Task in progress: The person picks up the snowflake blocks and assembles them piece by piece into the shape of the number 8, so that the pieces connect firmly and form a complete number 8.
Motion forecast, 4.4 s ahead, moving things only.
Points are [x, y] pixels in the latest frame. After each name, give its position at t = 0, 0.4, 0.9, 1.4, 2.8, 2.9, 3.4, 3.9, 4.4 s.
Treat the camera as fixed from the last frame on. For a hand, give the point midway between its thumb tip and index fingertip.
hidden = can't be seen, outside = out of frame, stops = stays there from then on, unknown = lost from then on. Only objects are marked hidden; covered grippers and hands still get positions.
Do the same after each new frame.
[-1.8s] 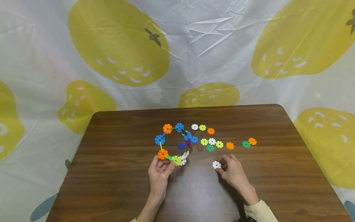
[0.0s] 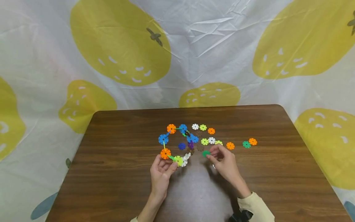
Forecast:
multicolored snowflake block assembly: [177, 145] [178, 145] [179, 146] [179, 146] [184, 148] [184, 148] [181, 147] stops
green snowflake block: [206, 154] [192, 159] [188, 162] [188, 162] [188, 166] [188, 166] [187, 162] stops
right hand: [208, 152] [197, 157] [193, 159] [193, 161] [194, 163] [194, 163] [215, 146] [225, 147] [206, 153]

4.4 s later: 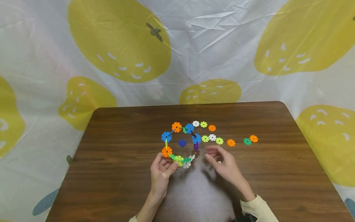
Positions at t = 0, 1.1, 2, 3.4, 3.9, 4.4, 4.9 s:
multicolored snowflake block assembly: [181, 144] [185, 143] [185, 144] [184, 144] [177, 151] [174, 156] [173, 159]
green snowflake block: [187, 160] [186, 161] [187, 162] [189, 161] [188, 166] [187, 171] [183, 168]
left hand: [178, 156] [176, 157] [178, 159] [166, 152] [193, 159] [192, 160] [185, 157]
right hand: [207, 151] [200, 158] [200, 159] [203, 154] [198, 158] [202, 157] [218, 160]

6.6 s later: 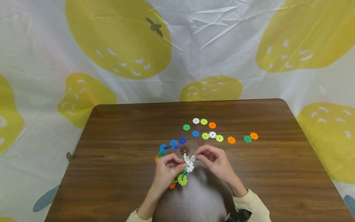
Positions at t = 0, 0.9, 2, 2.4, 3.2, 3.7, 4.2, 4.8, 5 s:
multicolored snowflake block assembly: [175, 163] [170, 160] [166, 161] [166, 161] [167, 162] [166, 162] stops
green snowflake block: [185, 173] [182, 171] [180, 171] [180, 171] [181, 173] [180, 171] [179, 173] stops
white snowflake block: [192, 159] [189, 158] [186, 157] [187, 157] [187, 161] [186, 160] [185, 161] stops
lime yellow snowflake block: [220, 138] [220, 138] [217, 145] [201, 148] [191, 155] [190, 154] [188, 153] stops
left hand: [187, 162] [185, 161] [182, 161] [183, 161] [184, 163] [183, 162] [181, 163] stops
right hand: [197, 153] [202, 143] [218, 142] [204, 145] [194, 150] [193, 150] [198, 143] [213, 132] [210, 133]

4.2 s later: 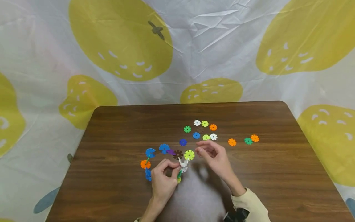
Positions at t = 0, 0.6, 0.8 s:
right hand: [199, 145] [213, 134] [211, 135]

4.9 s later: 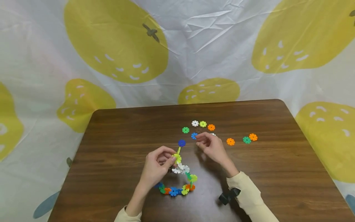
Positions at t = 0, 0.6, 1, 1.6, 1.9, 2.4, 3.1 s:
lime yellow snowflake block: [177, 158] [175, 160] [177, 161] [178, 163] [178, 164] [180, 165] [171, 163]
lime yellow snowflake block: [179, 150] [176, 152] [178, 153] [180, 157] [179, 157] [181, 157] [170, 156]
brown snowflake block: hidden [200, 146] [189, 142] [182, 149] [180, 150] [180, 150] [171, 149]
left hand: [179, 154] [177, 156] [178, 156] [179, 158] [179, 158] [180, 155] [171, 147]
right hand: [197, 139] [201, 145] [193, 139] [187, 145] [186, 147] [185, 145] [196, 133]

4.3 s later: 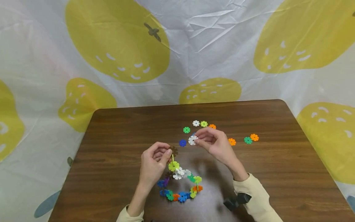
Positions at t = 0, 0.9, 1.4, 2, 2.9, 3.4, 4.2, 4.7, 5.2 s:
green snowflake block: [192, 178] [192, 185] [188, 184] [187, 184] [190, 178] [189, 178] [186, 178] [188, 177] [189, 172]
lime yellow snowflake block: [174, 166] [174, 169] [172, 169] [171, 170] [173, 168] [172, 169] stops
lime yellow snowflake block: [173, 158] [173, 162] [171, 162] [170, 163] [172, 161] [172, 162] [166, 164] stops
brown snowflake block: [174, 151] [175, 154] [172, 155] [171, 156] [173, 154] [172, 156] [167, 159] [163, 161] [163, 162]
white snowflake block: [193, 141] [179, 148] [176, 149] [174, 150] [175, 148] [176, 149] [169, 152] [163, 154] [162, 156]
light blue snowflake block: [196, 135] [196, 135] [196, 136] [195, 136] [182, 140] [181, 142] [172, 146] [164, 146] [162, 148]
left hand: [174, 148] [175, 150] [172, 151] [170, 152] [173, 150] [173, 151] [172, 145] [166, 144] [165, 144]
right hand: [196, 138] [186, 147] [189, 137] [196, 135] [186, 137] [184, 139] [178, 141] [183, 137] [185, 143]

